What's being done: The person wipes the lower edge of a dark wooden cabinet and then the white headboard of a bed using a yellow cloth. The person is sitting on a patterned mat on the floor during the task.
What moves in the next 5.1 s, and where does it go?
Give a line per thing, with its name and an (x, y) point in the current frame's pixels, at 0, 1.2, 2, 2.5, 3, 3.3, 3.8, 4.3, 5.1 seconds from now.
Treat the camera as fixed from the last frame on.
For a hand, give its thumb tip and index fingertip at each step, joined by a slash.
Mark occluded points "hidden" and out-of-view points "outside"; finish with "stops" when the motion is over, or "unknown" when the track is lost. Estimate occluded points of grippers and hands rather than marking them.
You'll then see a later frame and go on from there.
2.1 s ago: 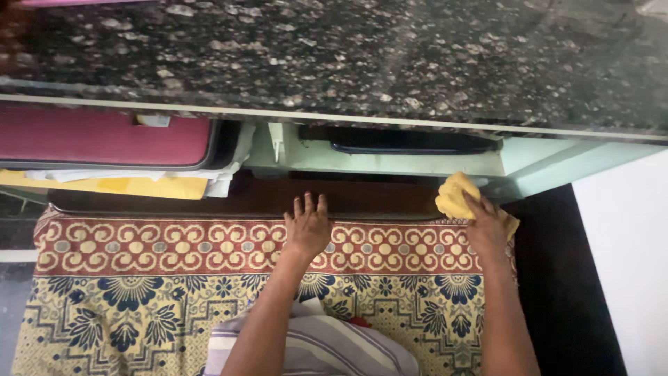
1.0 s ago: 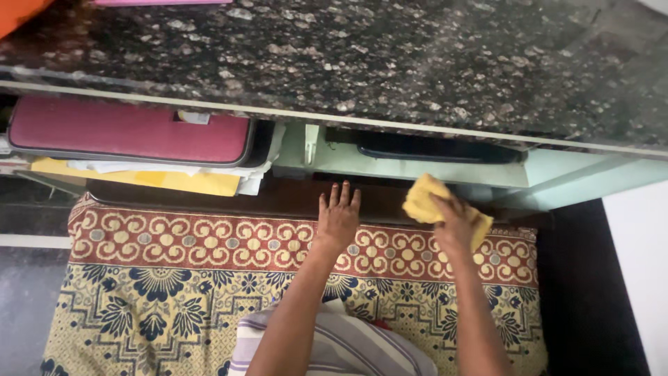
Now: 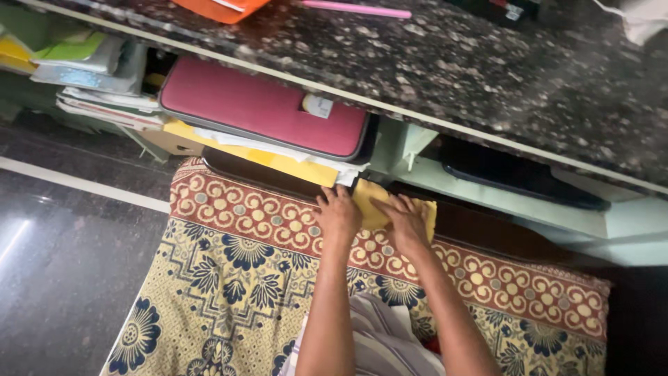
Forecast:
yellow cloth: (390, 209) (478, 232) (492, 243) (544, 253) (600, 277) (597, 278) (489, 241) (491, 248) (507, 258)
left hand: (349, 202)/(336, 183) (364, 196)/(336, 181) (421, 239)/(412, 211) (424, 241)/(417, 214) (426, 240)/(420, 215) (430, 243)/(421, 216) (422, 237)/(421, 212) (418, 237)/(414, 210) (426, 248)/(433, 221)
right hand: (389, 225)/(373, 199) (481, 248)/(470, 222) (493, 260)/(480, 234) (555, 268)/(541, 244) (617, 283)/(603, 269) (609, 286)/(594, 267) (480, 256)/(471, 231) (483, 266)/(477, 234) (498, 270)/(498, 241)

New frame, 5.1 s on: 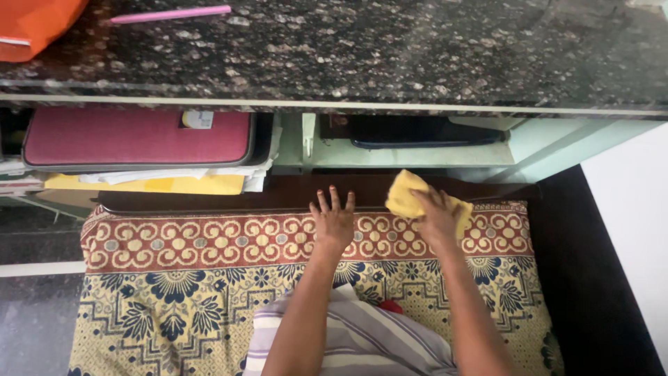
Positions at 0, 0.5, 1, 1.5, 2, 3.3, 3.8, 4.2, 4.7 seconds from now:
yellow cloth: (423, 203) (409, 200) (402, 193) (392, 194) (387, 199) (283, 200) (221, 198) (194, 198) (165, 200)
left hand: (349, 217)/(349, 190) (348, 217)/(352, 188) (351, 225)/(353, 186) (355, 229)/(351, 189) (348, 213)/(343, 186) (168, 184)/(171, 188) (143, 162)/(148, 156) (123, 180)/(134, 171) (112, 191)/(85, 172)
right hand: (418, 216)/(411, 190) (411, 212)/(397, 189) (400, 208)/(388, 185) (388, 208)/(376, 184) (378, 215)/(373, 187) (286, 215)/(265, 195) (222, 213)/(201, 194) (213, 210)/(174, 195) (182, 205)/(148, 194)

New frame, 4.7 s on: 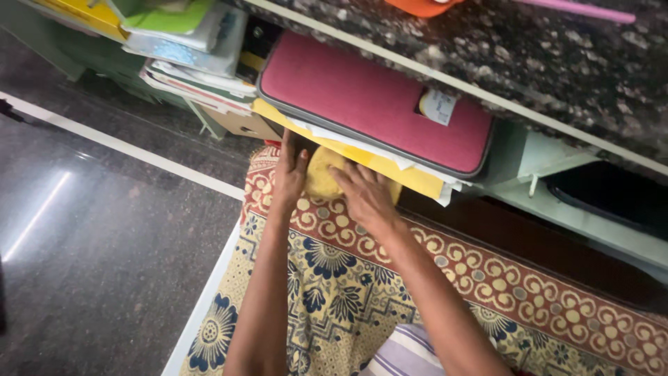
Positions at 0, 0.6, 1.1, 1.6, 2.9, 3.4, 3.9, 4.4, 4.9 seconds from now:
yellow cloth: (347, 179) (338, 168) (381, 193) (460, 233) (580, 274) (569, 273) (607, 288) outside outside
left hand: (306, 151)/(289, 121) (304, 144)/(279, 122) (337, 160)/(284, 127) (374, 175)/(335, 151) (535, 293)/(523, 250) (533, 282)/(528, 246) (534, 281)/(537, 248) (535, 283)/(543, 250) (545, 289)/(547, 253)
right hand: (361, 191)/(333, 166) (341, 179)/(312, 154) (389, 214)/(364, 181) (466, 250)/(451, 220) (573, 291)/(576, 260) (555, 289)/(557, 258) (597, 303)/(594, 272) outside outside

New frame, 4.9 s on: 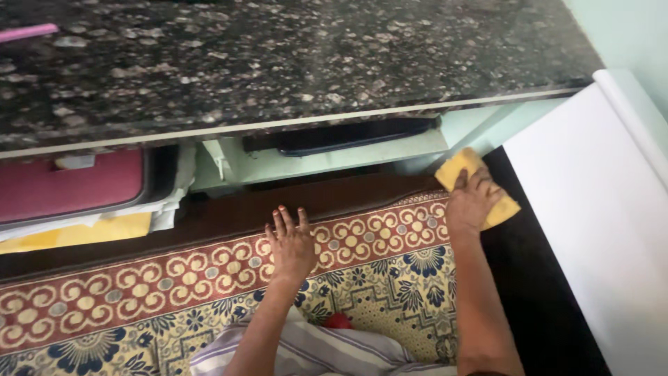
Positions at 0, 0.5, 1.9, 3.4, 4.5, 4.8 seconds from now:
yellow cloth: (476, 187) (505, 190) (584, 157) outside outside outside
left hand: (311, 237)/(298, 209) (311, 236)/(302, 208) (315, 238)/(309, 208) (312, 236)/(307, 209) (329, 249)/(334, 220) (335, 248)/(339, 225)
right hand: (462, 192)/(469, 169) (494, 201)/(499, 176) (563, 171)/(571, 144) outside outside outside

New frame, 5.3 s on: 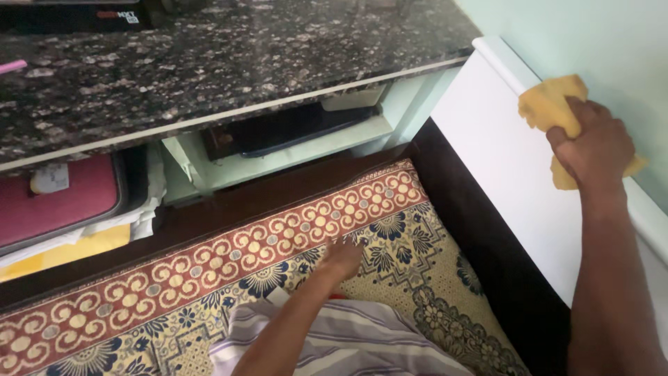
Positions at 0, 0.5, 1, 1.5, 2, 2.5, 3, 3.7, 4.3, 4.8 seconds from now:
yellow cloth: (571, 127) (572, 126) (549, 168) (587, 179) outside (662, 231) (642, 241) outside (666, 324) (630, 273)
left hand: (352, 264)/(359, 247) (353, 257)/(357, 238) (358, 234)/(371, 213) (324, 202)/(319, 184) (320, 208)/(312, 185) (320, 209)/(315, 193) (317, 207)/(319, 191) (474, 225)/(492, 199) (636, 221)/(629, 188) (607, 299)/(587, 254)
right hand: (554, 130)/(571, 104) (550, 131)/(568, 100) (533, 173)/(530, 152) (563, 202)/(577, 158) outside (645, 235)/(666, 199) (613, 251)/(623, 218) outside (635, 323)/(636, 298) (601, 278)/(619, 257)

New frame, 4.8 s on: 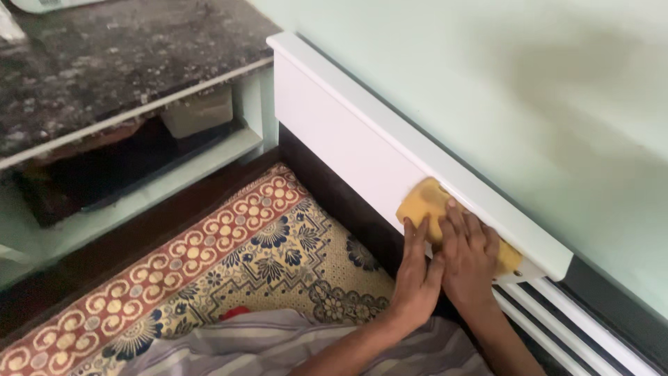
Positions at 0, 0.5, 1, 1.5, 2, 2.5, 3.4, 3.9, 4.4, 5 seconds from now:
yellow cloth: (454, 226) (440, 227) (358, 157) (320, 141) (397, 216) (389, 151) (402, 123) (461, 172) (493, 193) (493, 188)
left hand: (439, 256)/(422, 219) (467, 236)/(410, 206) (361, 149)/(328, 138) (324, 137)/(296, 128) (406, 213)/(367, 201) (410, 167)/(377, 128) (414, 137)/(435, 115) (467, 204)/(506, 181) (498, 221)/(528, 202) (507, 209)/(515, 204)
right hand: (440, 236)/(443, 214) (467, 220)/(463, 190) (457, 207)/(458, 179) (461, 203)/(459, 175) (463, 194)/(461, 176) (470, 194)/(469, 175) (493, 180)/(490, 177) (519, 214)/(521, 206) (550, 234)/(551, 243) (553, 235)/(556, 242)

